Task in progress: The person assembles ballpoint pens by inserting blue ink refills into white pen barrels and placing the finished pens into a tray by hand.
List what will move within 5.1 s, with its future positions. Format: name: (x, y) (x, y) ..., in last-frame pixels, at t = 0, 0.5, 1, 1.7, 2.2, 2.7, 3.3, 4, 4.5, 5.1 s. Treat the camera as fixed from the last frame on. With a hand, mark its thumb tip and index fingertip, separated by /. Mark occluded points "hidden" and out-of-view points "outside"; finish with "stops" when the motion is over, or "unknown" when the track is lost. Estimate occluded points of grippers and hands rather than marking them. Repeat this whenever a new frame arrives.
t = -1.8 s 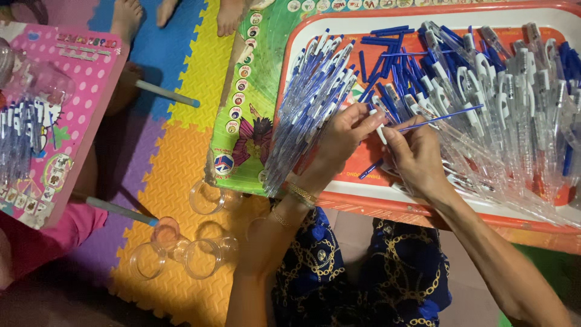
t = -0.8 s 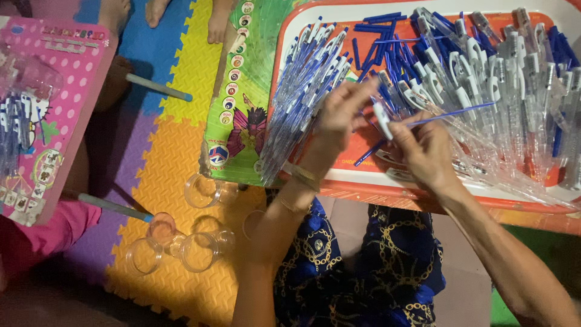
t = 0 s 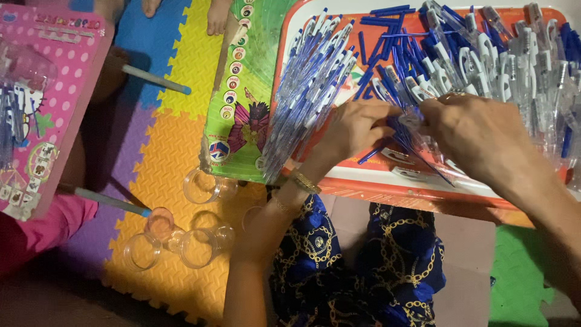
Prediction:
thin blue ink refill: (487, 111) (505, 111) (421, 117) (527, 126) hidden hidden (392, 122) (465, 107) (476, 121) (478, 128)
clear pen with white clip: (436, 132) (455, 121) hidden hidden hidden hidden hidden hidden hidden hidden
clear pen with white clip: hidden hidden hidden hidden hidden hidden hidden (368, 109) (390, 140) (389, 150)
left hand: (392, 130)/(403, 114) (372, 101)/(374, 108) (390, 101)/(388, 103) (382, 132)/(389, 101) (388, 145)/(398, 114) (386, 151)/(383, 114) (340, 92)/(341, 95) (370, 124)/(373, 90) (397, 141)/(408, 111) (389, 137)/(401, 120)
right hand: (418, 129)/(443, 125) (465, 134)/(476, 129) (394, 127)/(400, 120) (451, 117)/(455, 114) unknown

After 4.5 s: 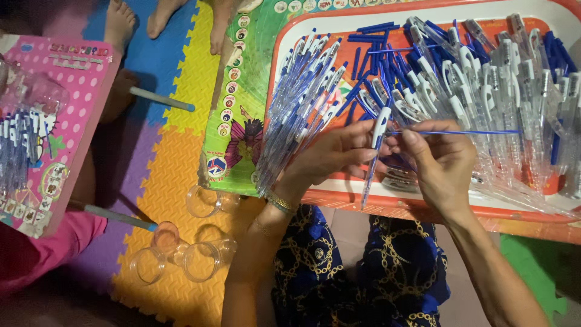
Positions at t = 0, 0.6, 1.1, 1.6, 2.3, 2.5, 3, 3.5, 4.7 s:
thin blue ink refill: (458, 133) (461, 140) (448, 151) (451, 152) (445, 152) (444, 148) (444, 148) (445, 148) (441, 140)
clear pen with white clip: (374, 154) (378, 162) (379, 160) (378, 160) (379, 163) (379, 163) (383, 166) (388, 165) (439, 147)
left hand: (379, 156)/(392, 125) (376, 150)/(388, 133) (380, 155)/(390, 136) (381, 157)/(392, 131) (380, 162)/(386, 135) (383, 163)/(387, 140) (388, 161)/(385, 141) (382, 142)/(381, 137) (381, 136)/(385, 120)
right hand: (406, 131)/(410, 127) (400, 137)/(415, 136) (389, 153)/(404, 148) (390, 150)/(403, 147) (388, 153)/(401, 151) (389, 150)/(403, 149) (391, 149)/(404, 149) (391, 146)/(403, 146) (429, 159)/(429, 151)

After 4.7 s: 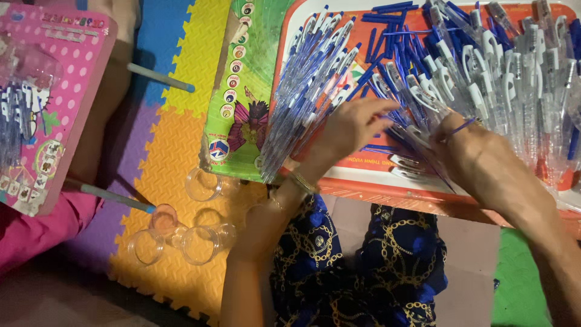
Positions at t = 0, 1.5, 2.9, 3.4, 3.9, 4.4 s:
thin blue ink refill: (457, 129) (444, 131) (456, 111) (453, 124) (448, 133) (453, 126)
clear pen with white clip: hidden hidden (362, 130) (375, 139) (376, 142) (385, 150)
left hand: (393, 123)/(398, 107) (350, 76)/(364, 78) (362, 123)/(375, 101) (373, 137)/(387, 113) (378, 141)/(389, 115) (390, 148)/(390, 122)
right hand: (442, 148)/(442, 141) (415, 138)/(423, 129) (402, 115)/(404, 111) (398, 126)/(401, 122) (390, 131)/(392, 129) (393, 133)/(401, 132)

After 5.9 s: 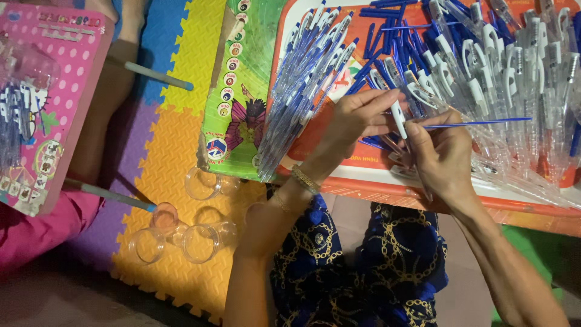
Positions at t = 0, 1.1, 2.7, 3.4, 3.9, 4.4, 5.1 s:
thin blue ink refill: (472, 123) (472, 124) (555, 121) (499, 99) (492, 121) (389, 123) (441, 97)
clear pen with white clip: (410, 147) (412, 147) (472, 115) hidden hidden hidden hidden
left hand: (399, 91)/(403, 95) (396, 79)/(399, 83) (365, 96)/(368, 84) (382, 105)/(377, 72) (408, 107)/(406, 61) (334, 79)/(334, 89) (355, 114)/(353, 82)
right hand: (412, 127)/(419, 130) (412, 126)/(421, 132) (499, 129)/(507, 124) (450, 98)/(453, 105) (449, 115)/(434, 130) (369, 133)/(354, 144) (414, 114)/(393, 126)

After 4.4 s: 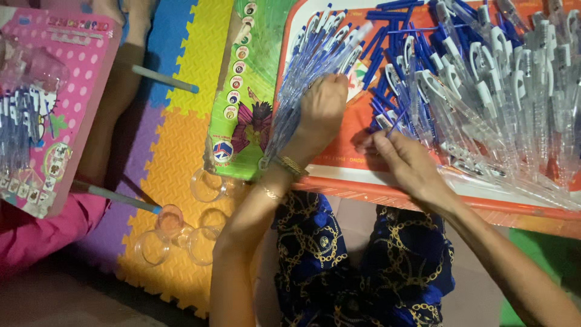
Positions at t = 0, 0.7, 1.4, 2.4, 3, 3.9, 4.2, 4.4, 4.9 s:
thin blue ink refill: (395, 124) (447, 98) (454, 117) (466, 129) (457, 137) (466, 145) (467, 142) (463, 120) (469, 136)
clear pen with white clip: hidden (354, 100) (369, 140) (377, 152) (385, 151) (398, 156) stops
left hand: (340, 81)/(340, 90) (361, 115)/(359, 84) (372, 124)/(385, 115) (377, 139)/(392, 120) (388, 152)/(398, 127) (402, 151)/(405, 125) (403, 151)/(405, 125) (407, 153)/(405, 125) (398, 154)/(410, 129)
right hand: (375, 134)/(359, 145) (420, 115)/(399, 127) (410, 121)/(399, 120) (410, 132)/(410, 131) (400, 139)/(404, 136) (411, 135)/(416, 139) (412, 133)/(417, 139) (411, 133)/(416, 141) (415, 139)/(423, 138)

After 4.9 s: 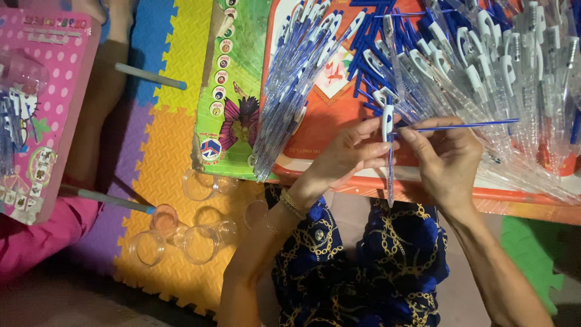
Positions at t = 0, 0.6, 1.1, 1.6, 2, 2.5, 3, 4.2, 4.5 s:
thin blue ink refill: (459, 125) (449, 138) (455, 131) (457, 136) (443, 129) (491, 132) (436, 101) (546, 116) (550, 111)
clear pen with white clip: (389, 153) (389, 154) (395, 146) (397, 151) (416, 158) (455, 158) hidden hidden hidden
blue refill with thick end: hidden hidden hidden (386, 123) (365, 105) (350, 89) (367, 92) hidden hidden
clear empty pen barrel: hidden hidden hidden hidden hidden hidden hidden (445, 140) (446, 128)
left hand: (388, 146)/(400, 120) (394, 145)/(395, 122) (385, 122)/(388, 119) (384, 84)/(387, 89) (337, 63)/(341, 65) (305, 51)/(312, 48) (338, 45)/(344, 40) (388, 151)/(387, 140) (400, 143)/(404, 135)
right hand: (405, 130)/(413, 129) (398, 134)/(411, 134) (403, 128)/(414, 128) (402, 132)/(415, 132) (407, 143)/(408, 138) (446, 150)/(448, 143) (392, 123)/(405, 118) (511, 113)/(528, 112) (511, 103)/(520, 103)

